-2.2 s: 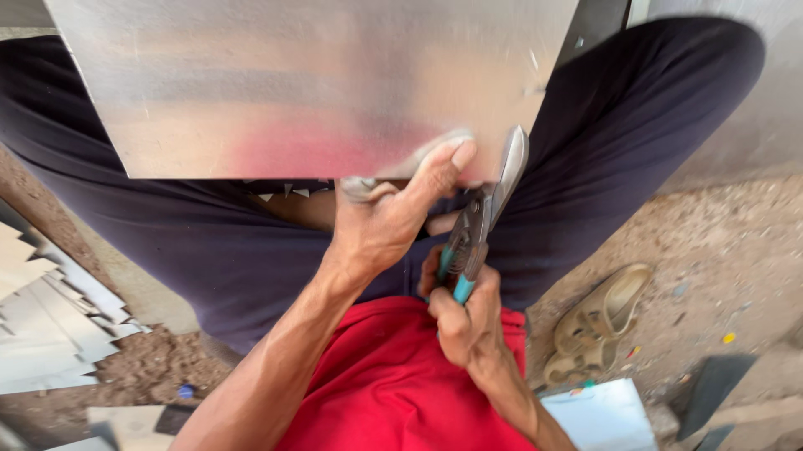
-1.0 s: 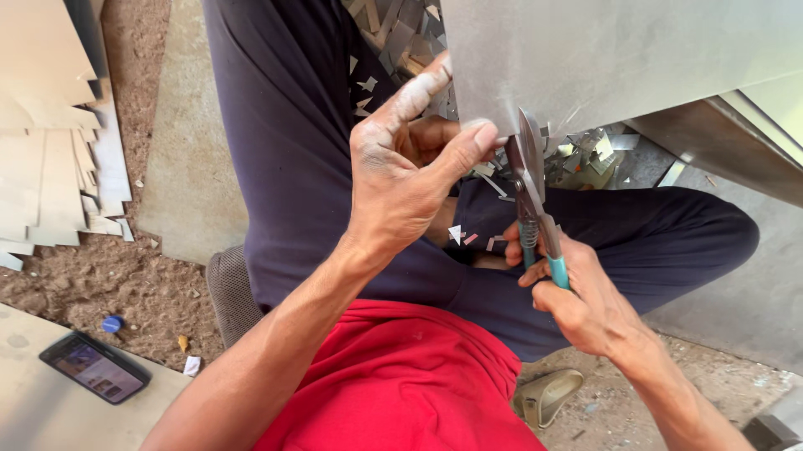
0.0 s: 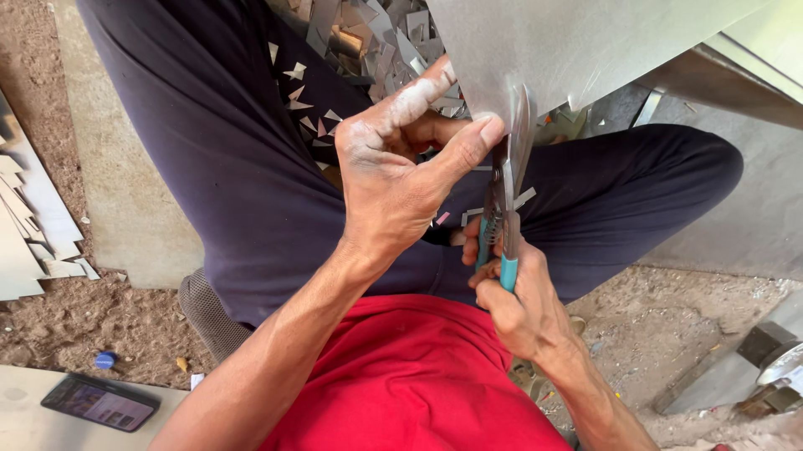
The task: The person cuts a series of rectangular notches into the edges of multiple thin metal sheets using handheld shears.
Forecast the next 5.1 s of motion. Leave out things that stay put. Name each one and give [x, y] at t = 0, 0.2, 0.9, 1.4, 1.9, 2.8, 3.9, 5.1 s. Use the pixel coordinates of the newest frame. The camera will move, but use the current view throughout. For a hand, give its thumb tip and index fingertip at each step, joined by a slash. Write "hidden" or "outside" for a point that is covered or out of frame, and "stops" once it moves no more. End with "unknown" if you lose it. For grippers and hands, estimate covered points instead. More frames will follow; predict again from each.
teal-handled metal shears: [507, 190] [512, 185] [530, 247] [545, 253] [540, 241] [526, 261] [480, 233] [477, 153]
thin silver metal sheet: [577, 48] [576, 41] [586, 12] [521, 67] [520, 95] [533, 99] [757, 45] outside
left hand: [488, 131]/[455, 61] [481, 135]/[449, 71] [481, 138]/[518, 70] [554, 171]/[553, 186] [572, 186]/[575, 191] [455, 131]/[439, 121] [669, 48]/[595, 107] [352, 124]/[296, 123]
right hand: [490, 286]/[473, 239] [490, 269]/[477, 249] [499, 312]/[487, 293] [505, 322]/[487, 272] [504, 310]/[491, 285] [499, 326]/[483, 297] [481, 297]/[479, 293] [530, 220]/[502, 198]

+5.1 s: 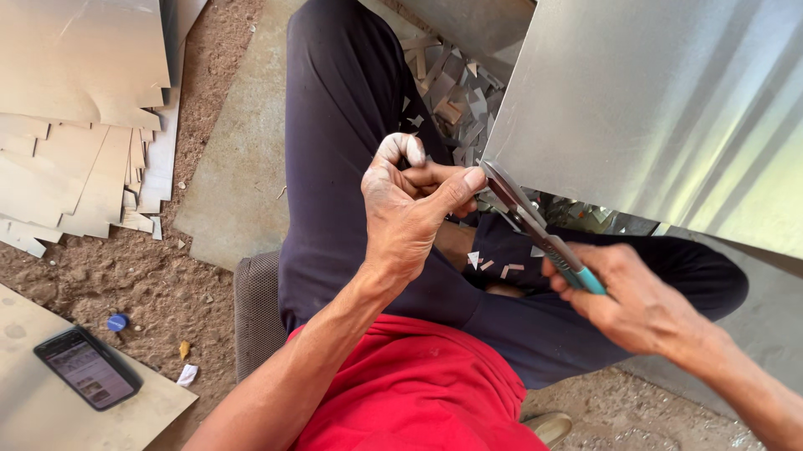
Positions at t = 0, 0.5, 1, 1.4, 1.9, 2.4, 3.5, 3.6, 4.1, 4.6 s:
teal-handled metal shears: [537, 228] [560, 296] [546, 298] [546, 279] [556, 306] [571, 306] [530, 273] [531, 271] [521, 286] [552, 327]
thin silver metal sheet: [659, 113] [685, 120] [638, 166] [639, 185] [607, 178] [495, 121] [596, 151] [599, 153] [577, 146] [544, 86]
left hand: [469, 176]/[423, 164] [567, 37]/[546, 81] [525, 203]/[526, 203] [520, 210]/[523, 211] [562, 150]/[531, 198] [621, 243]/[611, 232] [515, 231]/[512, 164] [518, 233]/[515, 164] [499, 221]/[496, 196] [631, 272]/[620, 262]
right hand: [573, 292]/[549, 269] [566, 356]/[562, 354] [544, 368]/[525, 335] [550, 349]/[537, 331] [554, 369]/[537, 341] [532, 368]/[522, 335] [545, 362]/[511, 297] [545, 360]/[512, 300] [534, 359]/[525, 347] [507, 373]/[503, 324]

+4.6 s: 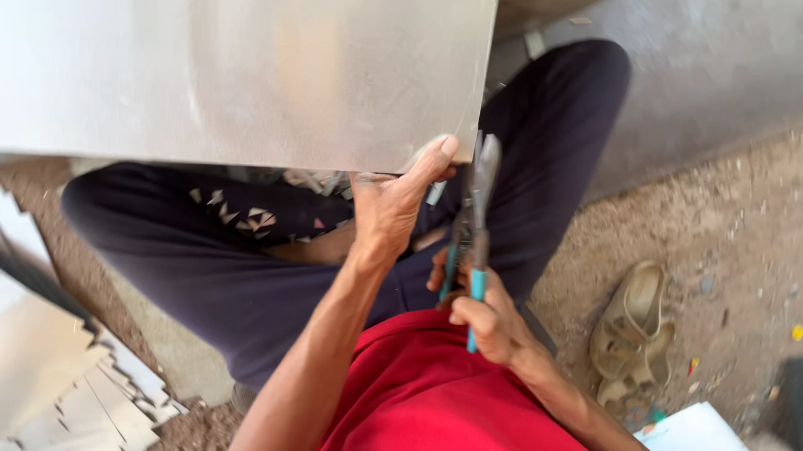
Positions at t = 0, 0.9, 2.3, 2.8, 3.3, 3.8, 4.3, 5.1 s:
teal-handled metal shears: [472, 232] [466, 227] [331, 234] [389, 231] [365, 235] [384, 240] [420, 224] [427, 223]
thin silver metal sheet: [251, 78] [212, 68] [23, 391] stops
thin silver metal sheet: hidden hidden outside outside [355, 38] [293, 101] [258, 146] [215, 150]
left hand: [446, 145]/[442, 142] [411, 153]/[405, 152] outside [245, 202]/[231, 167] [270, 216]/[242, 172] [199, 175]/[252, 209] [366, 165]/[367, 150] [358, 152]/[350, 157]
right hand: [458, 305]/[436, 264] [483, 283]/[488, 252] [378, 306]/[361, 300] [425, 307]/[404, 285] [394, 307]/[380, 294] [419, 299]/[407, 282] [420, 306]/[397, 256] [459, 283]/[456, 278]

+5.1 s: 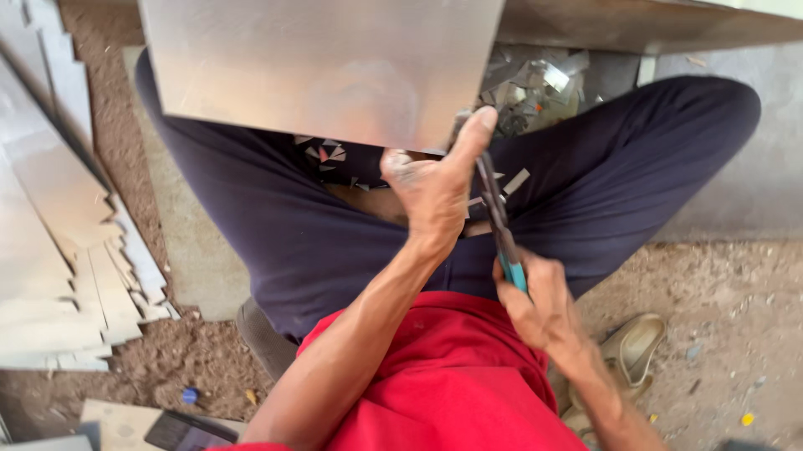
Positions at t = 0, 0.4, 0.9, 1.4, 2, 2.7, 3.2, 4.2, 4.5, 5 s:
teal-handled metal shears: [496, 213] [521, 221] [523, 221] [534, 213] [494, 223] [428, 158] [565, 199] [457, 196] [471, 202] [511, 249]
thin silver metal sheet: [320, 65] [297, 65] [362, 59] [428, 80] [389, 56] [410, 5] [480, 24] [577, 62] [584, 35] outside
left hand: [480, 119]/[465, 121] [446, 137]/[437, 122] [416, 121]/[426, 111] [550, 143]/[544, 126] [450, 95]/[450, 103] [332, 137]/[286, 72] [465, 151]/[451, 138] [409, 140]/[367, 125] [422, 87]/[400, 74] [575, 150]/[568, 131]
right hand: [509, 280]/[505, 275] [499, 290]/[489, 284] [494, 293]/[478, 271] [498, 286]/[485, 257] [496, 300]/[471, 272] [472, 232]/[446, 209] [589, 274]/[567, 251] [477, 277]/[456, 249] [487, 268]/[483, 267] [498, 276]/[493, 273]

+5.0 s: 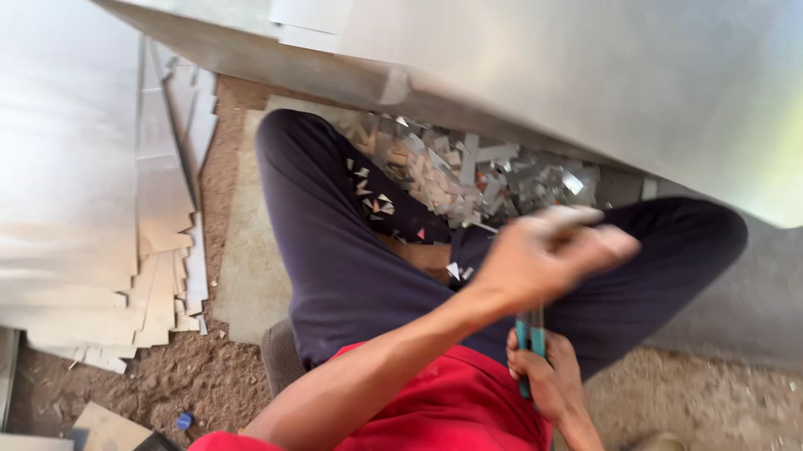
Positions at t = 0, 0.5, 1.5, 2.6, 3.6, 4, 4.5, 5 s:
teal-handled metal shears: [531, 328] [496, 272] [519, 262] [506, 290] [572, 321] [550, 290] [530, 308] [507, 250]
thin silver metal sheet: [590, 75] [558, 86] [526, 110] [566, 178] [471, 146] [456, 152] [523, 162] [503, 131]
left hand: [592, 237]/[587, 225] [378, 162]/[379, 151] [429, 82]/[411, 131] [471, 206]/[478, 211] [535, 184]/[544, 198] [559, 208]/[551, 204] [500, 164]/[499, 165] [452, 210]/[424, 158]
right hand: [515, 353]/[511, 350] [519, 339]/[504, 312] [554, 311]/[559, 312] [491, 365]/[478, 342] [534, 377]/[517, 343] [518, 355]/[507, 329] [529, 379]/[509, 343] [538, 327]/[501, 284]

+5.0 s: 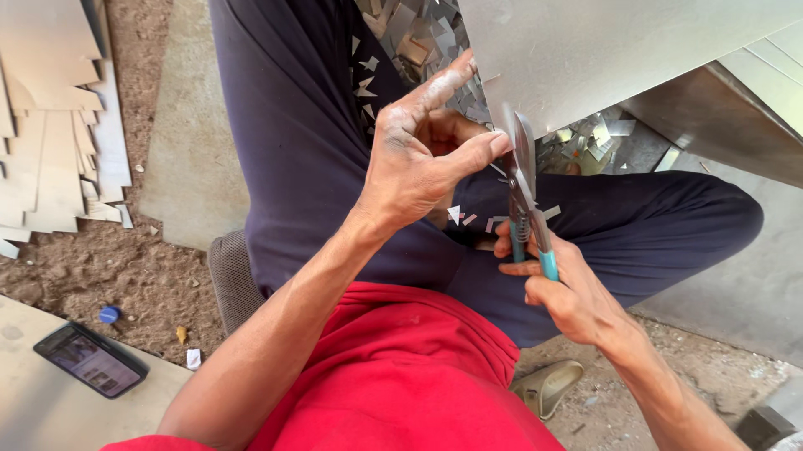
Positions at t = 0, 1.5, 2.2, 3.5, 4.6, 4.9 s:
teal-handled metal shears: [524, 198] [538, 258] [553, 231] [542, 222] [546, 217] [544, 211]
thin silver metal sheet: [602, 53] outside outside outside [581, 5] [575, 3]
left hand: [494, 145]/[471, 57] [571, 108]/[558, 90] [599, 178]/[579, 166] [617, 169]/[607, 160] [525, 166]/[511, 139] [521, 169]/[505, 145]
right hand: [537, 291]/[504, 231] [500, 304]/[489, 277] [507, 281]/[502, 250] [503, 269]/[493, 260] [561, 295]/[542, 265] [563, 281]/[557, 269]

